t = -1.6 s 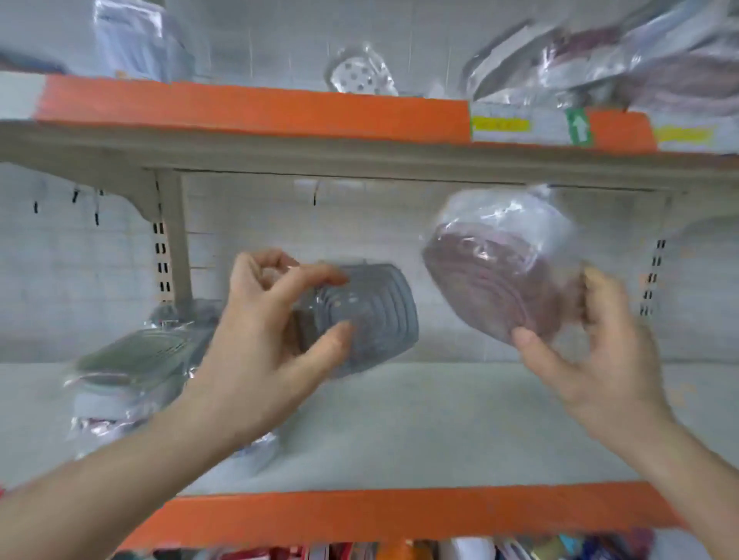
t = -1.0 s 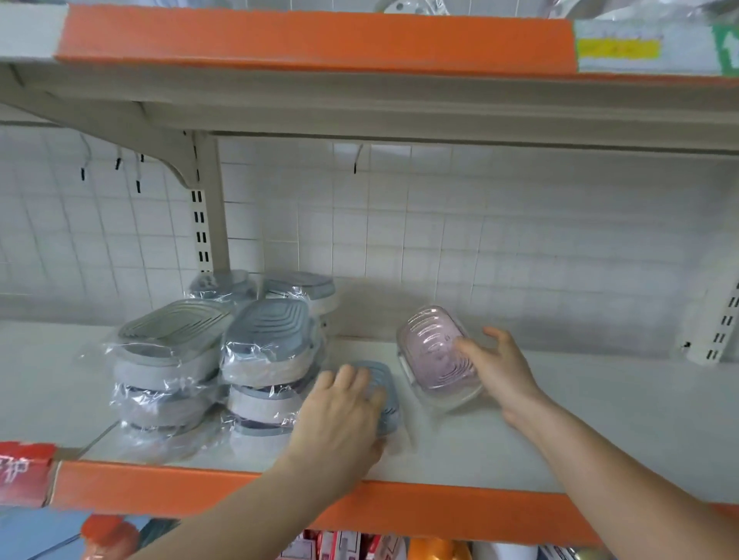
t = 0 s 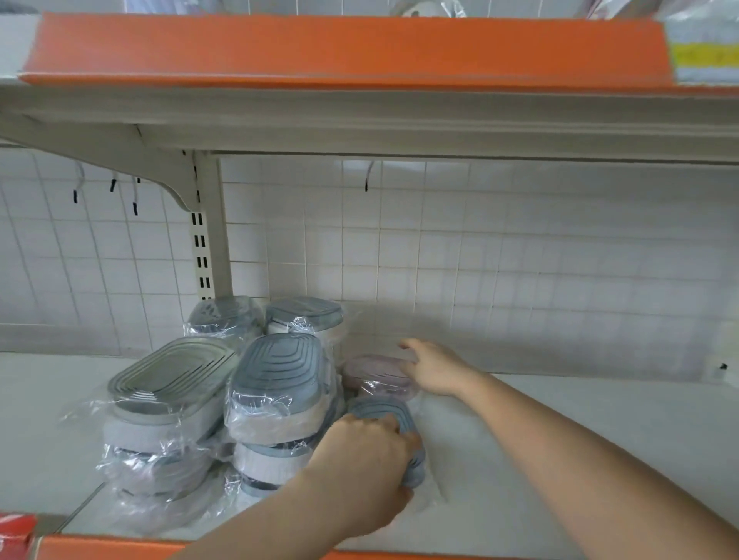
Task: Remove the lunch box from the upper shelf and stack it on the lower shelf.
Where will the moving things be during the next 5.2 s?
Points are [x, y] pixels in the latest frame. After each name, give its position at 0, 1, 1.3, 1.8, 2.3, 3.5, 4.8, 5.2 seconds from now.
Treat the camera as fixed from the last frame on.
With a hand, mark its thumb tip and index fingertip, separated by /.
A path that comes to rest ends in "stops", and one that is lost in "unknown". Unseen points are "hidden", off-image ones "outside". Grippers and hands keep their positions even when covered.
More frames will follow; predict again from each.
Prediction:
blue-lidded box in plastic wrap: [387, 439] hidden hidden hidden [394, 498] stops
clear-lidded box in plastic wrap: hidden outside [721, 44] hidden [678, 287] [433, 441] hidden hidden
pink-lidded box in plastic wrap: outside outside outside hidden outside [515, 442] hidden hidden
left hand: [418, 463]/[424, 425] outside [713, 46]/[698, 6] unknown
right hand: [398, 358]/[396, 339] outside outside outside outside [504, 463]/[521, 427] outside outside

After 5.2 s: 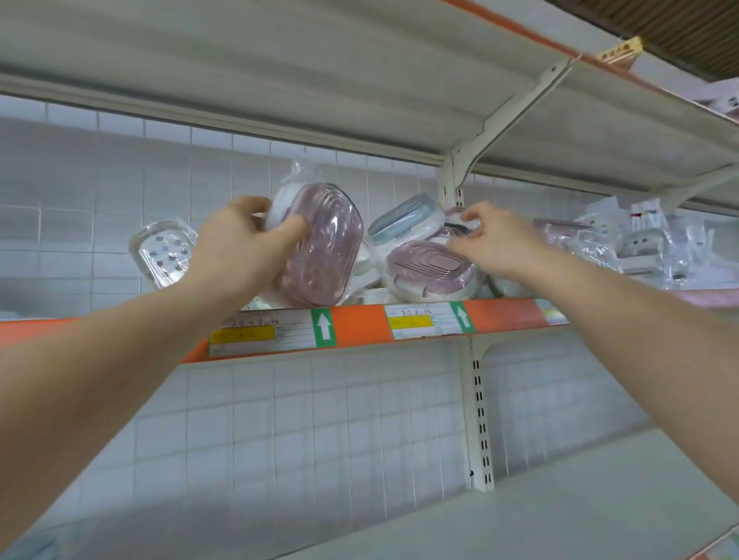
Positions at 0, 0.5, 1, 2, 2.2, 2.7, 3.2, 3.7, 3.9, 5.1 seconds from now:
pink-lidded box in plastic wrap: [316, 242] [288, 246] [292, 232] outside outside outside outside stops
pink-lidded box in plastic wrap: [430, 271] [416, 258] [438, 255] [270, 559] outside outside outside stops
blue-lidded box in plastic wrap: [165, 252] [165, 252] [165, 252] [165, 252] [165, 252] [165, 252] [165, 252] [165, 252] [165, 252] [146, 233]
clear-lidded box in plastic wrap: [211, 282] [211, 282] [211, 282] [211, 282] [211, 282] [211, 282] [211, 282] [211, 282] [211, 282] [197, 243]
left hand: [302, 211]/[288, 200] [248, 211]/[258, 233] [248, 202]/[262, 227] [21, 551]/[33, 511] [5, 543]/outside outside outside [90, 246]/[104, 227] [123, 244]/[132, 220] [139, 229]/[123, 190]
right hand: [447, 238]/[459, 211] [404, 271]/[417, 230] [420, 264]/[443, 232] outside/[316, 491] outside/[273, 521] outside [122, 559]/[130, 507] [161, 224]/[175, 228] [185, 230]/[205, 221] [181, 242]/[199, 202]

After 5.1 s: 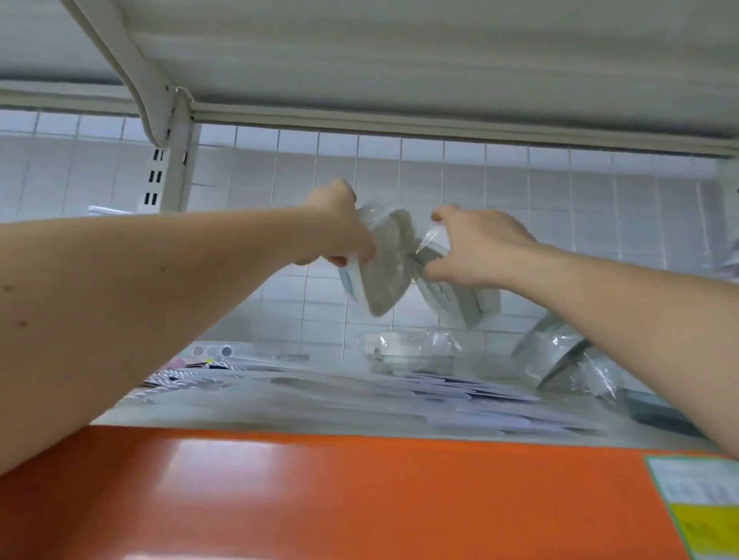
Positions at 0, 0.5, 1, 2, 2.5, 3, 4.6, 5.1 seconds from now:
blue-lidded box in plastic wrap: [376, 260] hidden hidden outside outside stops
clear-lidded box in plastic wrap: [455, 277] hidden hidden outside outside stops
green-lidded box in plastic wrap: [410, 350] [410, 350] [410, 350] [410, 350] [410, 350] [410, 350] [354, 354] [500, 245]
blue-lidded box in plastic wrap: [652, 398] hidden hidden hidden hidden outside [681, 395] [691, 302]

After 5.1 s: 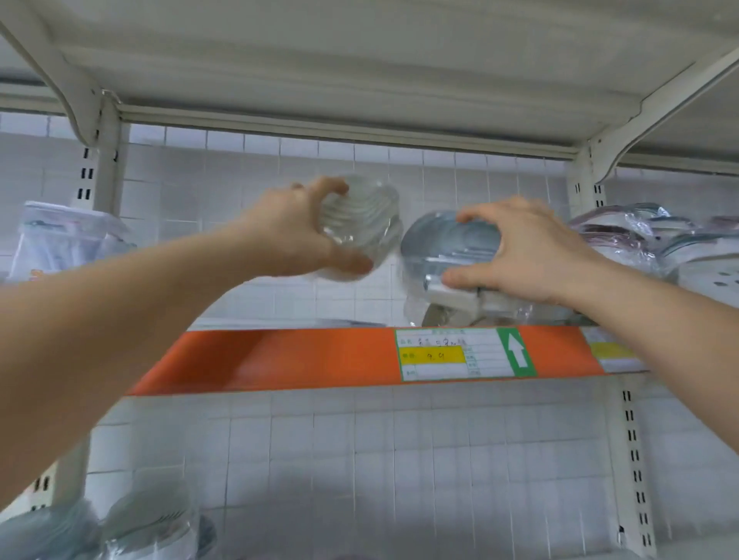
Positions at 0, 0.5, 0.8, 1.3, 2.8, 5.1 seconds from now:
green-lidded box in plastic wrap: [356, 226] outside outside outside hidden hidden
blue-lidded box in plastic wrap: [456, 256] [244, 545] [159, 559] outside hidden outside
left hand: [377, 263]/[354, 186] outside outside outside [445, 306]/[441, 275] unknown
right hand: [438, 276]/[449, 211] outside/[260, 454] outside/[153, 488] outside/[171, 532] [609, 266]/[588, 243] unknown

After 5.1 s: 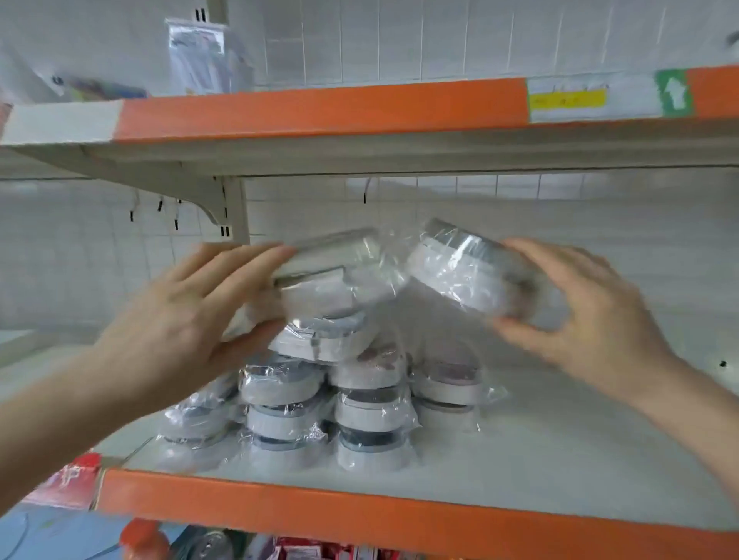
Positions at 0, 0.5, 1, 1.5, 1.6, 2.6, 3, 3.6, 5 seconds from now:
clear-lidded box in plastic wrap: [704, 97] [704, 97] [704, 97] [704, 97] [704, 97] [665, 53] hidden hidden [501, 464]
pink-lidded box in plastic wrap: outside outside outside outside outside outside hidden hidden [549, 332]

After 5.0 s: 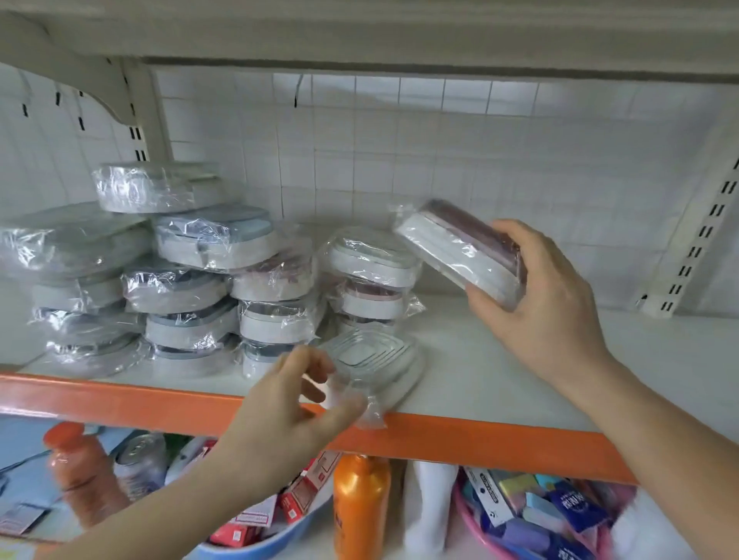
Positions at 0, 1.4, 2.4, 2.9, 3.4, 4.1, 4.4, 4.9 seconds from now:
pink-lidded box in plastic wrap: [462, 252] hidden hidden [460, 313] stops
clear-lidded box in plastic wrap: outside outside outside hidden hidden [493, 364] [489, 363] [569, 342]
clear-lidded box in plastic wrap: outside outside outside hidden hidden [542, 336] [456, 288] hidden
left hand: [366, 395]/[337, 368] outside outside unknown
right hand: [467, 282]/[488, 220] outside outside unknown

